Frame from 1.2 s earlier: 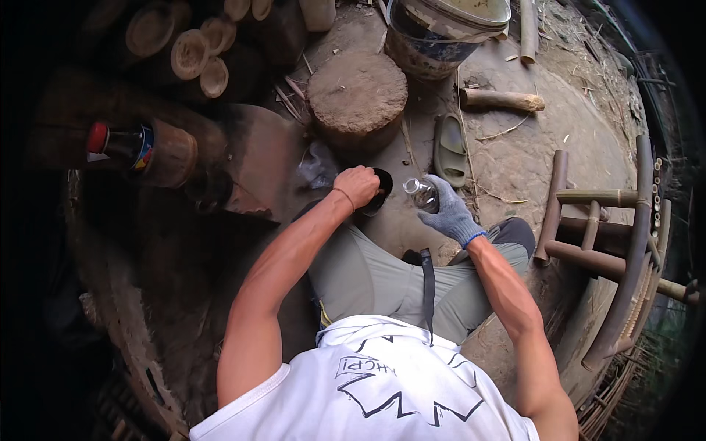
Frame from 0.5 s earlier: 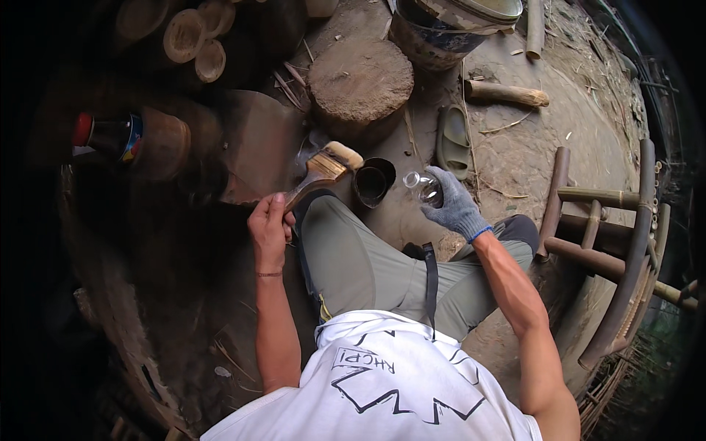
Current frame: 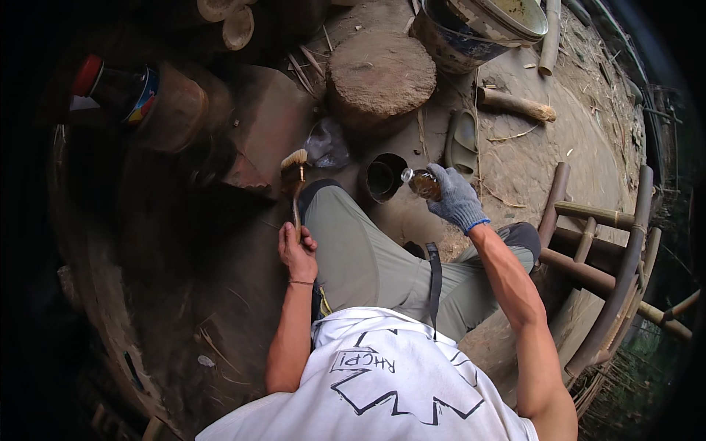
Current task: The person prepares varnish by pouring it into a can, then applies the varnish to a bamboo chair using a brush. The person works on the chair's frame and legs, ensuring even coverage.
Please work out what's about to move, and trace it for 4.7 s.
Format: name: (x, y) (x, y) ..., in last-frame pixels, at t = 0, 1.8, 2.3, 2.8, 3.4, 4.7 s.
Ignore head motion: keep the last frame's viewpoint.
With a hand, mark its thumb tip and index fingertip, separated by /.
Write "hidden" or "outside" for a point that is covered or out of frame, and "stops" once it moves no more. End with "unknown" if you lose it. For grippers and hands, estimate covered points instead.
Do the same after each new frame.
wooden-handled paintbrush: (296, 185) (296, 190) (296, 190) (290, 192) (278, 196) (290, 191)
clear plastic bottle: (430, 185) (435, 182) (436, 180) (434, 176) (446, 163) (458, 167)
right hand: (433, 200)/(433, 168) (440, 191)/(432, 165) (442, 188)/(432, 164) (438, 181)/(430, 164) (409, 158)/(414, 154) (412, 162)/(410, 151)

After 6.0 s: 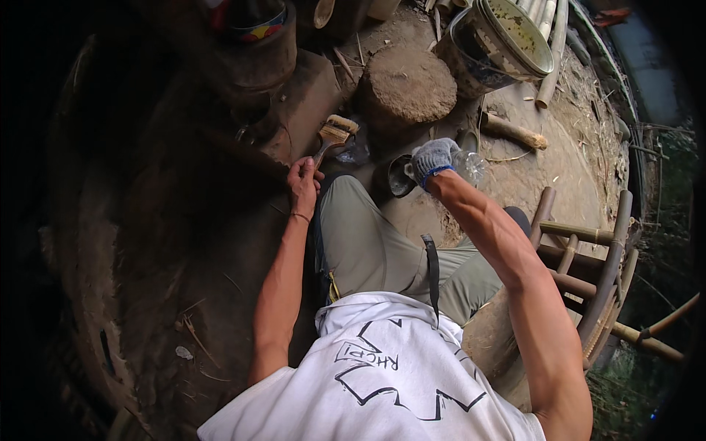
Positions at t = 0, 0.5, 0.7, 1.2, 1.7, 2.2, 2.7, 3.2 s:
wooden-handled paintbrush: (330, 140) (326, 138) (349, 134) (349, 134) (346, 134) (340, 135) (363, 146) (371, 158)
clear plastic bottle: (456, 169) (433, 180) (455, 197) (438, 179) (442, 175) (449, 184) (442, 187) (445, 190)
left hand: (310, 158)/(315, 162) (321, 156)/(312, 149) (408, 204)/(415, 167) (418, 199)/(416, 154) (352, 169)/(343, 151) (321, 163)/(314, 155) (350, 182)/(347, 188) (358, 198)/(360, 202)
right hand: (417, 172)/(428, 165) (427, 196)/(428, 176) (438, 202)/(439, 193) (417, 196)/(427, 175) (423, 182)/(437, 171) (425, 192)/(446, 173) (423, 194)/(444, 176) (423, 196)/(442, 179)

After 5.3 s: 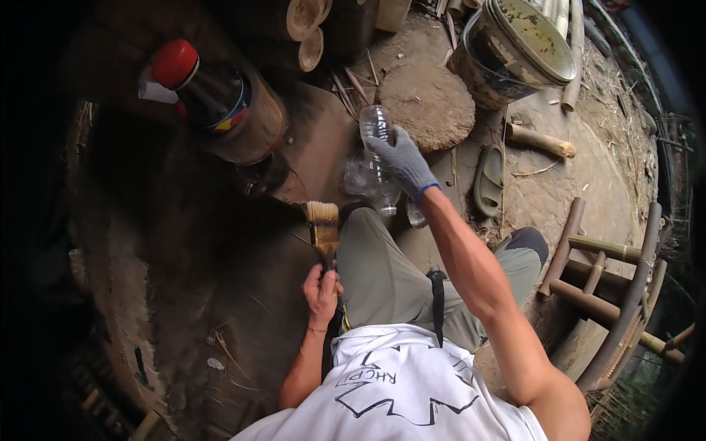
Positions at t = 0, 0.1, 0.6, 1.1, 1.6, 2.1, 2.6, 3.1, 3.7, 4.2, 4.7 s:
wooden-handled paintbrush: (325, 239) (320, 248) (376, 230) (525, 216) (510, 219) (504, 202) (585, 332) (572, 426) (660, 213) (622, 283) (556, 423)
clear plastic bottle: (379, 157) (365, 138) (361, 152) (361, 152) (361, 152) (361, 152) hidden hidden hidden hidden hidden
open metal varnish can: (416, 214) (416, 214) (416, 214) (416, 214) (437, 205) (443, 203) (689, 280) hidden (639, 389) hidden hidden
left hand: (330, 271)/(336, 268) (326, 280)/(332, 277) (367, 275)/(368, 280) (403, 237)/(388, 193) (409, 231)/(413, 178) (411, 223)/(405, 177) (568, 341)/(607, 208) unknown
right hand: (377, 138)/(387, 131) (358, 140)/(382, 123) (399, 255)/(373, 234) (535, 207)/(532, 194) (524, 214)/(515, 201) (513, 197)/(508, 184) (584, 338)/(580, 331) (561, 417)/(561, 408) (648, 202)/(645, 198) (620, 288)/(631, 278) (556, 410)/(560, 398)

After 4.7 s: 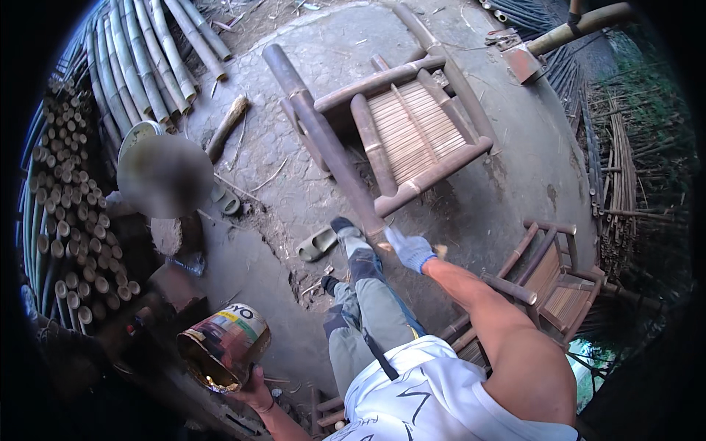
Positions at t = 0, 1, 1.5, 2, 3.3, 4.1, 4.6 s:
wooden-handled paintbrush: (428, 250) (481, 91) (488, 95) (432, 8) (562, 124) (552, 124) (529, 98)
open metal varnish can: (224, 347) (375, 225) (388, 260) (463, 230) (532, 151) (535, 145) (519, 146)
left hand: (256, 366)/(215, 355) (419, 256)/(349, 250) (432, 274)/(380, 290) (493, 224)/(462, 248) (541, 149)/(525, 157) (545, 147)/(524, 155) (533, 147)/(506, 154)
right hand: (402, 246)/(397, 233) (461, 107)/(455, 100) (476, 113)/(465, 112) (418, 29)/(408, 25) (567, 124)/(560, 112) (556, 121)/(549, 112) (535, 85)/(516, 87)

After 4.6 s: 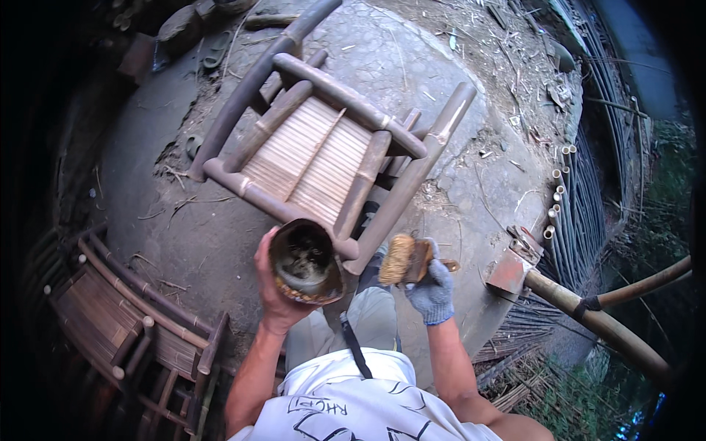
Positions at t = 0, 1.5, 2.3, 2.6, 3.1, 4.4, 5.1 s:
wooden-handled paintbrush: (415, 261) (466, 77) (357, 275) (385, 238) (374, 188) (405, 144) (379, 124)
open metal varnish can: (307, 262) (299, 295) (288, 384) (285, 380) (282, 357) (298, 342) (297, 347)
left hand: (332, 290)/(268, 240) (344, 313)/(292, 310) (319, 386)/(283, 386) (316, 388)/(285, 386) (312, 369)/(278, 360) (334, 352)/(300, 353) (330, 356)/(298, 360)
right hand: (438, 262)/(421, 238) (463, 77)/(465, 75) (359, 272)/(355, 262) (385, 240)/(386, 227) (378, 192)/(376, 181) (415, 147)/(398, 148) (382, 122)/(366, 124)

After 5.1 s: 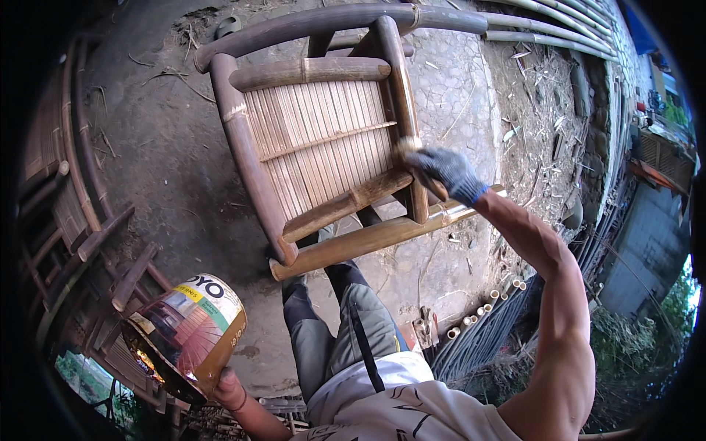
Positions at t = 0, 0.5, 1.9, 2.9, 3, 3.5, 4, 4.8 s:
wooden-handled paintbrush: (417, 165) (417, 150) (420, 85) (457, 178) (470, 196) (223, 424) (224, 405) (274, 148)
open metal varnish can: (185, 338) (185, 315) (211, 313) (205, 330) (199, 329) (213, 345) (210, 348) (182, 285)
left hand: (219, 370)/(182, 351) (220, 351)/(189, 330) (247, 363)/(181, 320) (254, 365)/(178, 331) (262, 359)/(190, 317) (255, 364)/(160, 330) (247, 362)/(157, 328) (214, 305)/(159, 272)
right hand: (421, 165)/(407, 155) (420, 151)/(406, 143) (427, 78)/(423, 81) (454, 175)/(452, 174) (473, 194)/(476, 175) (225, 416)/(200, 418) (204, 382)/(184, 375) (297, 136)/(284, 130)

